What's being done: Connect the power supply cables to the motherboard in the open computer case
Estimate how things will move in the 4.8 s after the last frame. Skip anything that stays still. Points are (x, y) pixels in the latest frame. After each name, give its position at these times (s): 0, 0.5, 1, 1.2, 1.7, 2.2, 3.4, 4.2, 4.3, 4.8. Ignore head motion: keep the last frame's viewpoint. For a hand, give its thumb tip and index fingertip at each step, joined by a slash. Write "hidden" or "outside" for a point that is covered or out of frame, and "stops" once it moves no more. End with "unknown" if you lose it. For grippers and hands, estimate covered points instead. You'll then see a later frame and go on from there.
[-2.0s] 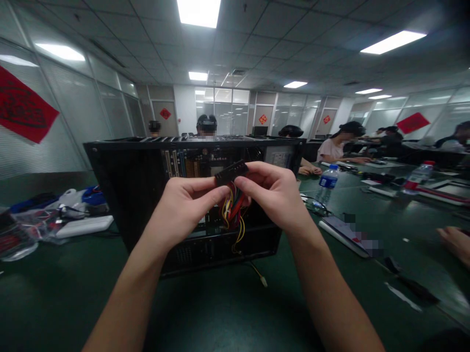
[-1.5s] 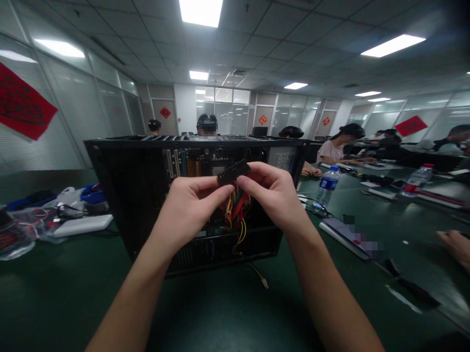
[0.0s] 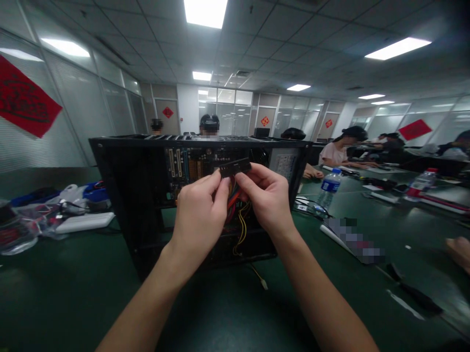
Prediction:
multicolored power supply cable bundle: (237, 201) (236, 202) (237, 205) (241, 212) (241, 217) (225, 214) (220, 216) (218, 216) (218, 216) (227, 214)
left hand: (228, 182)/(230, 191) (226, 181)/(230, 190) (226, 183)/(228, 182) (228, 185)/(229, 182) (231, 191)/(232, 190) (217, 201)/(215, 210) (210, 206)/(206, 210) (210, 205)/(208, 210) (211, 206)/(208, 211) (225, 207)/(222, 218)
right hand: (234, 175)/(233, 170) (233, 175)/(232, 171) (232, 177)/(238, 152) (232, 177)/(239, 151) (230, 177)/(237, 157) (224, 187)/(223, 175) (224, 197)/(224, 192) (219, 200)/(218, 199) (220, 199)/(216, 199) (225, 195)/(219, 190)

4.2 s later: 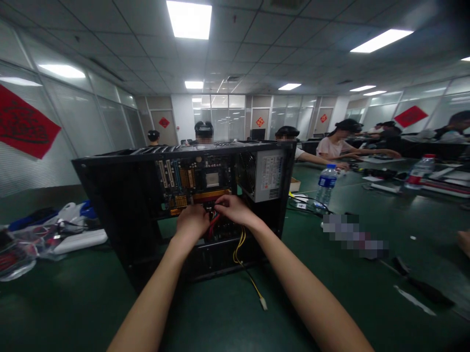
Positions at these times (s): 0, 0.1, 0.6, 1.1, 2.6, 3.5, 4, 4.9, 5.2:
left hand: (206, 213)/(204, 218) (207, 213)/(205, 219) (221, 213)/(218, 224) (216, 220)/(216, 228) (213, 217)/(212, 223) (208, 210)/(205, 213) stops
right hand: (215, 206)/(214, 205) (216, 206)/(212, 206) (220, 201)/(214, 196) (221, 207)/(221, 211) (224, 209)/(224, 213) stops

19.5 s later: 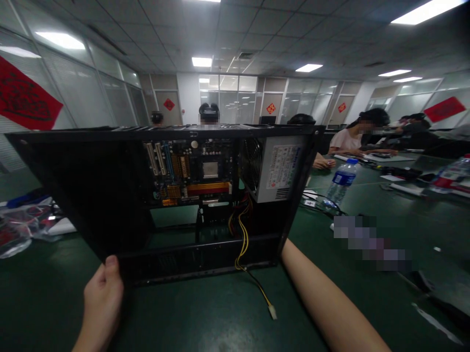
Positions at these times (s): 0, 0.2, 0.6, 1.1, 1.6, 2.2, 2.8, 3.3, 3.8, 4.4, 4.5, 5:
multicolored power supply cable bundle: (241, 221) (241, 221) (241, 221) (239, 225) (218, 216) (213, 208) (207, 208) (211, 203) (220, 205) (222, 214) (221, 216) (223, 224)
left hand: (116, 256)/(115, 280) (116, 256)/(117, 278) (117, 252)/(124, 251) (169, 301)/(184, 278) (226, 234)/(224, 226) (213, 205)/(217, 204) (200, 197)/(198, 190) (207, 193)/(211, 182) (208, 202)/(206, 181) (219, 221)/(216, 182) (217, 225)/(219, 187) (215, 239)/(228, 207)

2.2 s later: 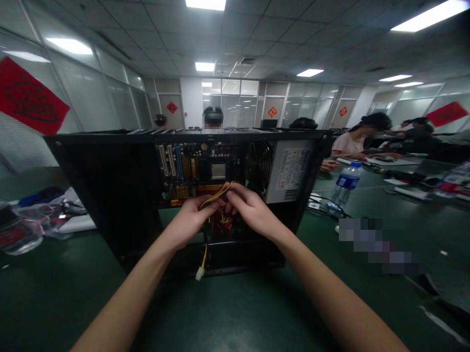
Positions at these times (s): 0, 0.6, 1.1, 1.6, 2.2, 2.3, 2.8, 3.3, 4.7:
multicolored power supply cable bundle: (220, 208) (214, 208) (219, 203) (228, 205) (232, 214) (231, 215) (232, 223) (216, 235) (230, 225)
left hand: (224, 204)/(226, 204) (210, 196)/(208, 190) (217, 192)/(221, 182) (219, 201)/(216, 181) (234, 218)/(229, 181) (232, 221)/(232, 186) (228, 236)/(240, 205) (216, 214)/(222, 212) (213, 202)/(236, 192)
right hand: (226, 194)/(219, 195) (224, 218)/(222, 225) (214, 219)/(211, 216) (211, 206)/(217, 186) (212, 231)/(203, 213) (214, 238)/(204, 222) (232, 251)/(231, 233) (243, 229)/(228, 216) (238, 280)/(248, 264)

